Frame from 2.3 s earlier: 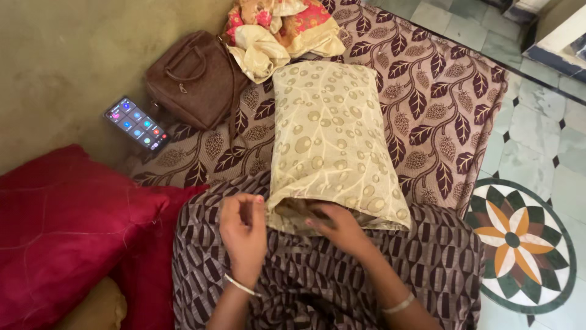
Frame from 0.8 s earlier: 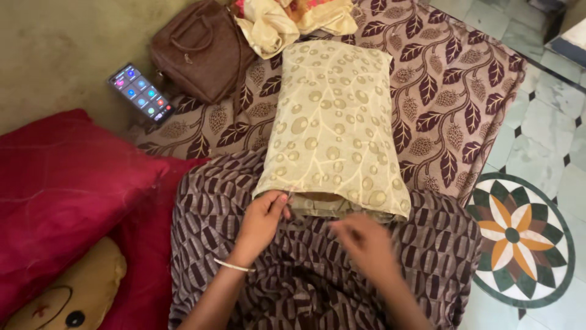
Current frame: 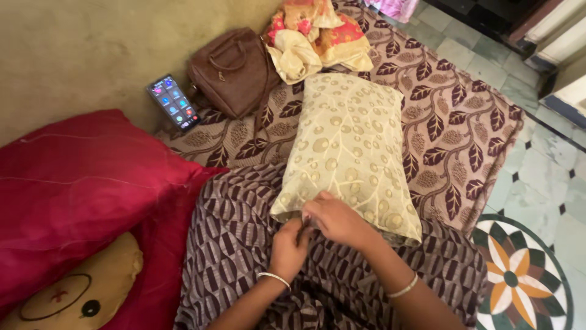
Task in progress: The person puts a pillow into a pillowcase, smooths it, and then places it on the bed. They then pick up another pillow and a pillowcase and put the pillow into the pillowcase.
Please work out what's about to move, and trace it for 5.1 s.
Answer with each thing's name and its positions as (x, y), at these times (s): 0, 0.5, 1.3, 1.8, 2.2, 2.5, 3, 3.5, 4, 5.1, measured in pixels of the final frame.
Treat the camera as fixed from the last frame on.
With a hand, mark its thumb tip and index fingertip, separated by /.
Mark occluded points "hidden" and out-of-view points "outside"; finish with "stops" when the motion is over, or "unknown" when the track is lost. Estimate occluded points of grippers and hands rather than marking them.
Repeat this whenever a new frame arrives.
left hand: (310, 227)/(308, 222) (310, 229)/(309, 226) (312, 222)/(309, 219) (294, 206)/(293, 209) (304, 212)/(304, 200) (317, 205)/(313, 212) (304, 195)/(303, 200) (311, 194)/(308, 190) (309, 213)/(310, 217) (310, 211)/(307, 197)
right hand: (313, 218)/(308, 216) (326, 200)/(326, 195) (320, 230)/(318, 219) (340, 222)/(339, 227) (337, 227)/(334, 218) (341, 202)/(339, 192) (314, 225)/(316, 218) (317, 224)/(314, 217) (324, 236)/(318, 224) (316, 201)/(316, 199)

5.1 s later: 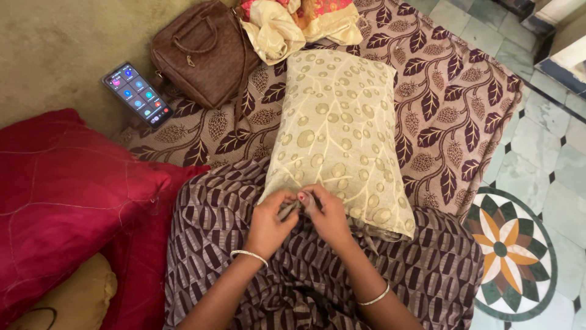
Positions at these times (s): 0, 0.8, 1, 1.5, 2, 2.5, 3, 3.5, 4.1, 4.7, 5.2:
left hand: (296, 211)/(293, 196) (296, 213)/(295, 203) (299, 219)/(301, 216) (300, 210)/(300, 207) (299, 214)/(297, 207) (300, 208)/(294, 207) (299, 209)/(296, 208) (301, 223)/(295, 218) (295, 218)/(295, 208) (277, 206)/(282, 199) (203, 122)/(172, 104)
right hand: (303, 198)/(303, 195) (304, 211)/(306, 186) (313, 212)/(310, 196) (314, 213)/(317, 219) (307, 209)/(304, 212) (311, 214)/(308, 215) (308, 211)/(306, 216) (314, 215)/(309, 221) (313, 214)/(308, 218) (322, 202)/(318, 205) (359, 175)/(357, 174)

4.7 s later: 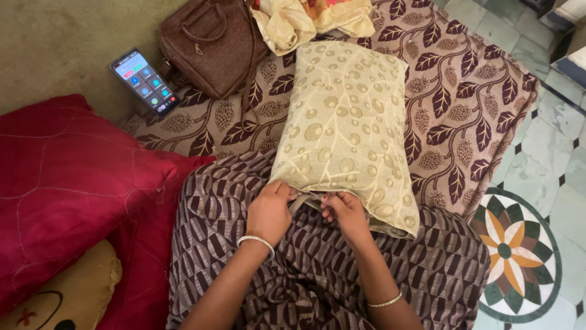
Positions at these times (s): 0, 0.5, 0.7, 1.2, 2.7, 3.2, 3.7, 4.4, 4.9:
left hand: (284, 199)/(289, 193) (212, 113)/(181, 94) (187, 97)/(148, 71) (183, 95)/(145, 71) (216, 120)/(202, 120) (363, 196)/(348, 206) (375, 219)/(370, 213) (374, 222)/(371, 226) (359, 231)/(365, 227)
right hand: (328, 197)/(324, 200) (368, 171)/(365, 170) (363, 169)/(366, 166) (363, 170)/(366, 168) (389, 177)/(387, 174) (401, 232)/(401, 231) (365, 249)/(373, 235) (370, 244)/(372, 239) (368, 259)/(369, 251)

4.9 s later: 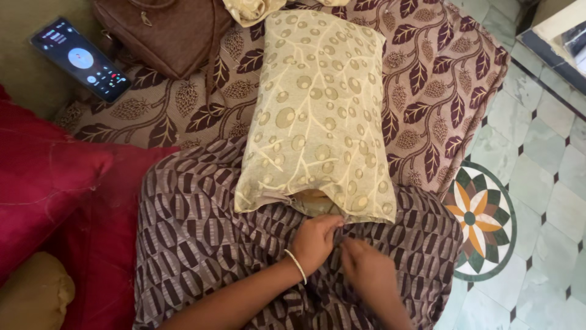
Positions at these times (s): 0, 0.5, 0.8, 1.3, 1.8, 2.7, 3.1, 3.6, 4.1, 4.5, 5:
right hand: (345, 251)/(346, 243) (353, 226)/(354, 222) (345, 218)/(337, 210) (335, 207)/(341, 200) (336, 200)/(345, 195) (369, 213)/(369, 206) (350, 226)/(358, 206) (436, 214)/(408, 213) (342, 235)/(350, 219) (345, 227)/(351, 218) (348, 224)/(349, 218)

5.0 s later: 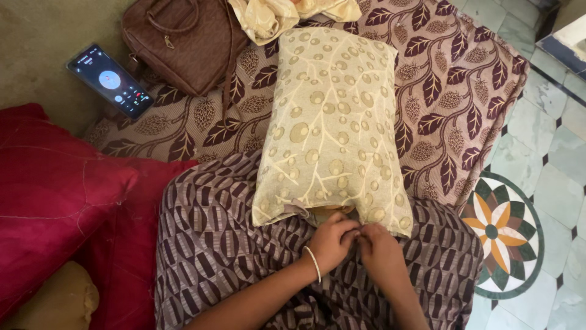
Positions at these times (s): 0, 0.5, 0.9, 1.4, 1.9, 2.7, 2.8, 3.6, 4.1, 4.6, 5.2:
left hand: (357, 233)/(358, 225) (355, 226)/(358, 218) (350, 218)/(350, 216) (348, 220)/(345, 220) (353, 226)/(347, 224) (353, 221)/(355, 216) (349, 214)/(354, 219) (356, 224)/(357, 221) (354, 216)/(349, 218) (352, 228)/(356, 219) (352, 220)/(350, 211)
right hand: (362, 237)/(362, 231) (362, 232)/(363, 224) (368, 226)/(371, 221) (372, 229)/(375, 227) (373, 232)/(378, 227) (365, 236)/(371, 216) (361, 247)/(357, 224) (354, 245)/(347, 236) (362, 224)/(363, 218) (363, 213)/(365, 211) (364, 209)/(365, 211)

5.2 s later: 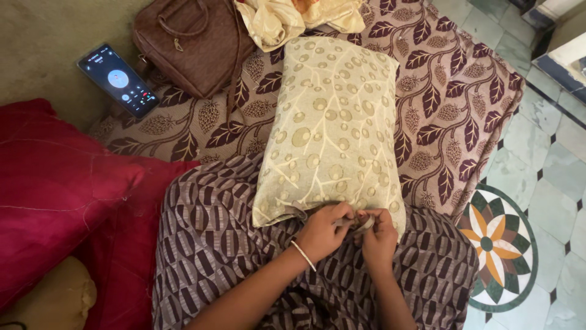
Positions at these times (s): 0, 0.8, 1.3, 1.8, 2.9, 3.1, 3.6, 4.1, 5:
left hand: (352, 223)/(349, 214) (351, 236)/(360, 224) (350, 228)/(353, 219) (349, 231)/(355, 226) (350, 230)/(353, 224) (352, 231)/(353, 227) (351, 223)/(353, 221) (350, 225)/(347, 217) (356, 234)/(353, 225)
right hand: (363, 214)/(363, 216) (370, 213)/(368, 213) (359, 234)/(369, 210) (367, 226)/(376, 225) (366, 233)/(361, 236) (376, 229)/(362, 233) (367, 238)/(366, 243) (368, 236)/(367, 241) (366, 235)/(359, 236)

